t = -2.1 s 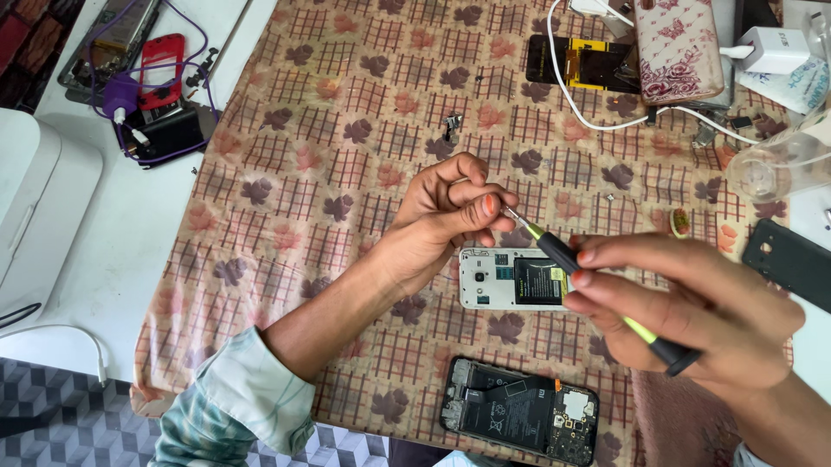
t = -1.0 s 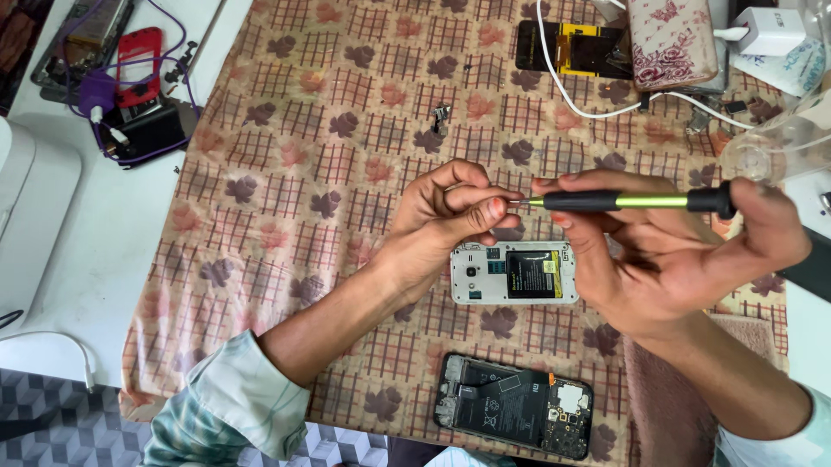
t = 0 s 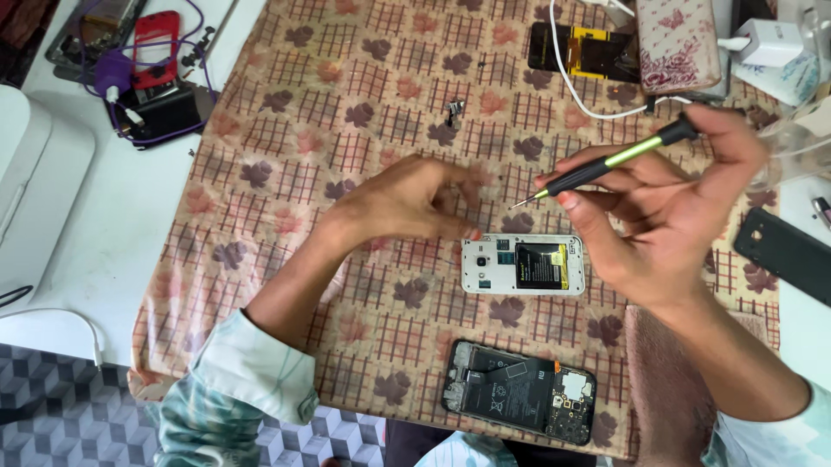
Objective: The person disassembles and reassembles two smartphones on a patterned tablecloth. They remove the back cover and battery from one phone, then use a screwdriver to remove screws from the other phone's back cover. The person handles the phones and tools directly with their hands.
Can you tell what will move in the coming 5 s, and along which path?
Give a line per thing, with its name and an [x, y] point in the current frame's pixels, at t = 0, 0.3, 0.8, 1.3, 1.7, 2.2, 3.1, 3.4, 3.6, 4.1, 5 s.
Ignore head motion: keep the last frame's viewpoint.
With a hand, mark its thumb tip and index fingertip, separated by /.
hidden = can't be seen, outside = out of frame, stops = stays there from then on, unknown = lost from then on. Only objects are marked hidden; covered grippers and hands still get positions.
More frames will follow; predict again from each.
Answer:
black and green precision screwdriver: [605, 163] [546, 199] [518, 222] [534, 226] [532, 227] [515, 234] [497, 236] [508, 232] [507, 230] [503, 240] [626, 140]
left hand: [462, 233]/[476, 192] [452, 237]/[447, 234] [459, 237]/[448, 232] [459, 235]/[447, 231] [459, 236]/[447, 230] [460, 235]/[446, 229] [455, 237]/[449, 233] [463, 243]/[449, 235] [463, 242]/[451, 236] [456, 238]/[454, 235] [519, 251]/[499, 217]
right hand: [583, 180]/[683, 116] [535, 215]/[598, 155] [509, 240]/[554, 201] [524, 246]/[568, 202] [521, 250]/[562, 204] [510, 254]/[528, 203] [500, 253]/[499, 222] [504, 256]/[525, 207] [503, 249]/[523, 208] [512, 253]/[528, 221] [630, 157]/[628, 143]

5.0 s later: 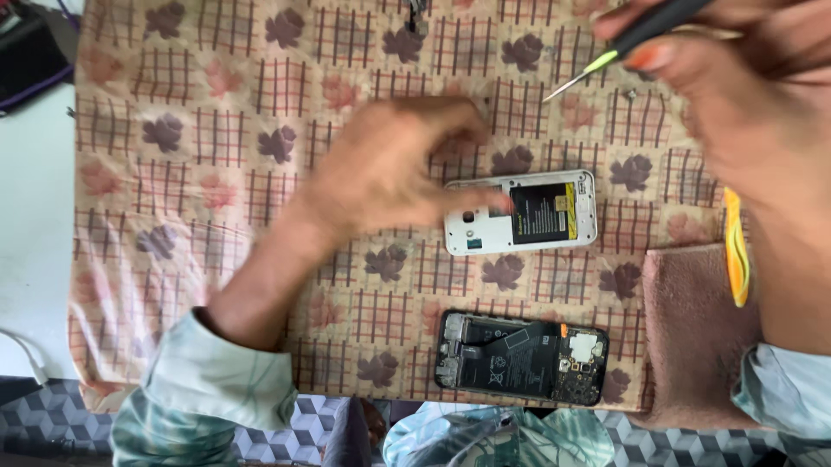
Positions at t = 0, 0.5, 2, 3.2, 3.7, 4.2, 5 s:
black and green precision screwdriver: [656, 22] [785, 3] [678, 137] [638, 114] [508, 145] [503, 157] [489, 184]
left hand: [501, 201]/[474, 150] [530, 250]/[498, 179] [533, 263]/[508, 161] [534, 253]/[529, 164] [434, 256]/[464, 161] [422, 251]/[456, 169] [451, 99]/[462, 74]
right hand: [659, 50]/[657, 25] [739, 50]/[720, 28] [658, 141]/[716, 58] [624, 146]/outside [492, 173]/[537, 98] [491, 189]/[528, 102] [486, 208]/[501, 164]

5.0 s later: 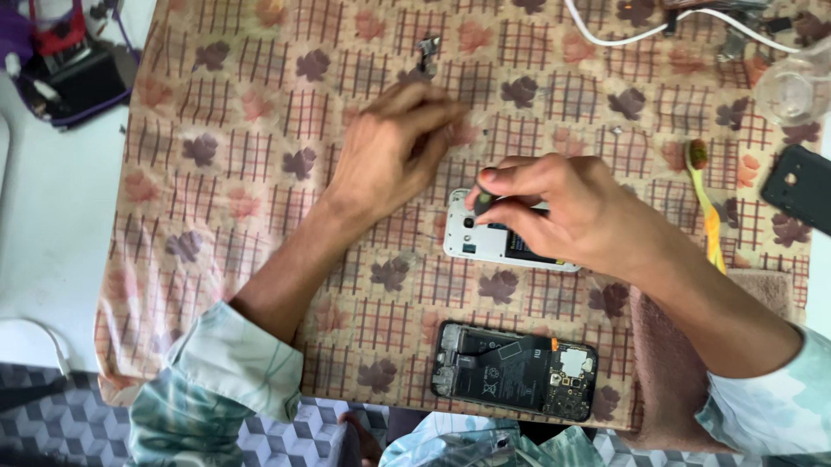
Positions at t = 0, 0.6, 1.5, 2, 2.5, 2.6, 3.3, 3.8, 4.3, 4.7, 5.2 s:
black and green precision screwdriver: [483, 200] [474, 203] [461, 208] [477, 195] [460, 200] [465, 198] [468, 194] [470, 192] [604, 76] [595, 81] [549, 90]
left hand: [454, 130]/[463, 109] [471, 141]/[468, 130] [474, 149]/[468, 132] [458, 122]/[456, 125] [445, 100]/[451, 109] [446, 101]/[450, 108] [450, 110]/[457, 106] [451, 111]/[458, 107] [453, 117]/[469, 136] [464, 152]/[470, 178] [473, 197]/[474, 214]
right hand: [481, 223]/[492, 181] [473, 226]/[478, 207] [464, 221]/[491, 207] [483, 211]/[503, 175] [482, 211]/[498, 198] [480, 215]/[498, 190] [479, 220]/[498, 179] [477, 221]/[497, 174] [582, 95]/[705, 30] [572, 104]/[707, 19] [543, 111]/[608, 10]

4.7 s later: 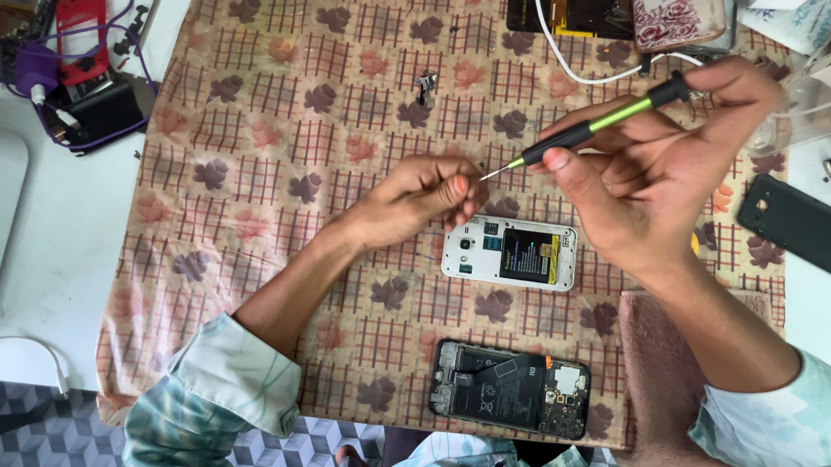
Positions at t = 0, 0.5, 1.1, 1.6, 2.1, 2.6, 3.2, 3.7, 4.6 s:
black and green precision screwdriver: [588, 127] [548, 134] [536, 140] [549, 134] [577, 120] [566, 165] [556, 174] [535, 204] [604, 146]
left hand: [471, 187]/[476, 211] [479, 228]/[479, 245] [483, 226]/[482, 244] [478, 222]/[483, 235] [466, 258]/[464, 249] [459, 254]/[470, 263] [460, 250]/[464, 258] [465, 239]/[472, 247] [482, 241]/[491, 200]
right hand: [569, 146]/[679, 79] [543, 152]/[597, 70] [531, 158]/[569, 87] [545, 141]/[582, 74] [572, 130]/[623, 50] [560, 180]/[647, 94] [546, 200]/[637, 124] [508, 227]/[607, 174] [576, 180]/[707, 95]

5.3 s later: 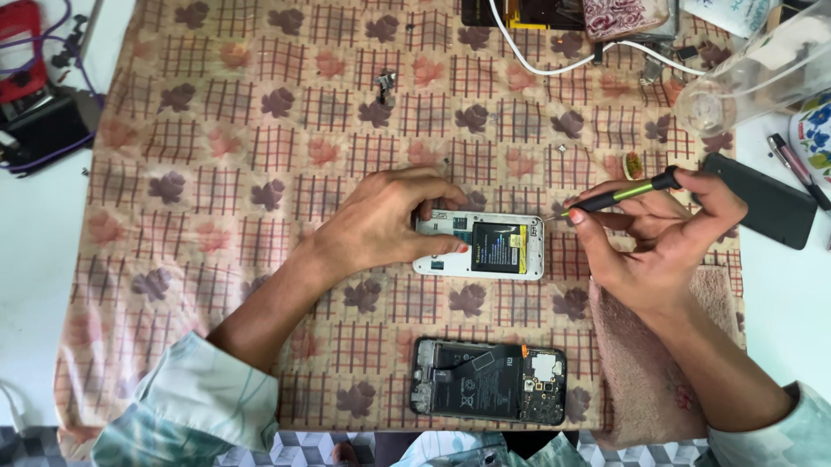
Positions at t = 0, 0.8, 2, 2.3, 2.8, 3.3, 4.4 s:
black and green precision screwdriver: [613, 197] [598, 202] [561, 208] [536, 187] [548, 185] [573, 186] [574, 197]
left hand: [449, 253]/[457, 207] [454, 255]/[457, 210] [452, 287]/[462, 213] [446, 290]/[459, 215] [448, 292]/[457, 215] [454, 283]/[465, 213] [449, 287]/[462, 218]
right hand: [588, 213]/[670, 185] [575, 221]/[645, 183] [560, 216]/[580, 163] [534, 216]/[572, 181] [534, 203]/[568, 152] [554, 216]/[616, 148] [549, 225]/[627, 184]

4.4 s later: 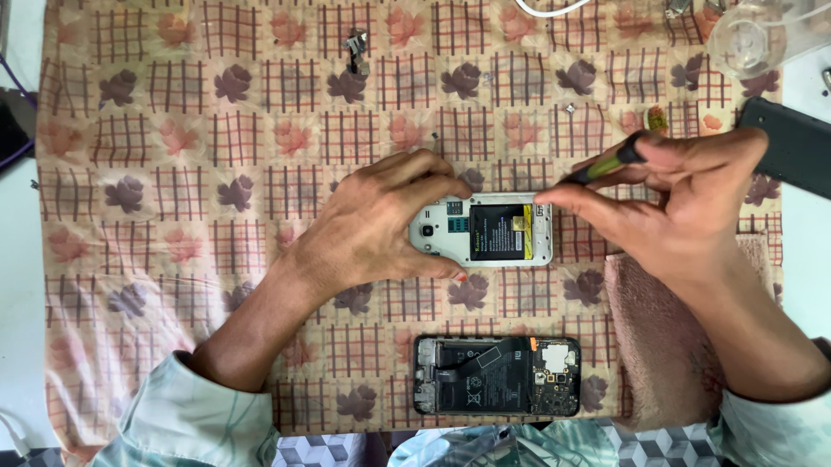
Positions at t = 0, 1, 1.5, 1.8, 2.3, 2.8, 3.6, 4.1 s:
black and green precision screwdriver: [596, 169] [560, 193] [564, 186] [558, 179] [571, 173] [576, 172] [584, 156] [565, 171]
right hand: [563, 200]/[668, 156] [535, 217]/[588, 177] [541, 207]/[605, 170] [549, 196]/[577, 152] [537, 200]/[610, 149] [550, 184]/[629, 128] [586, 174]/[632, 120] [564, 192]/[605, 139]

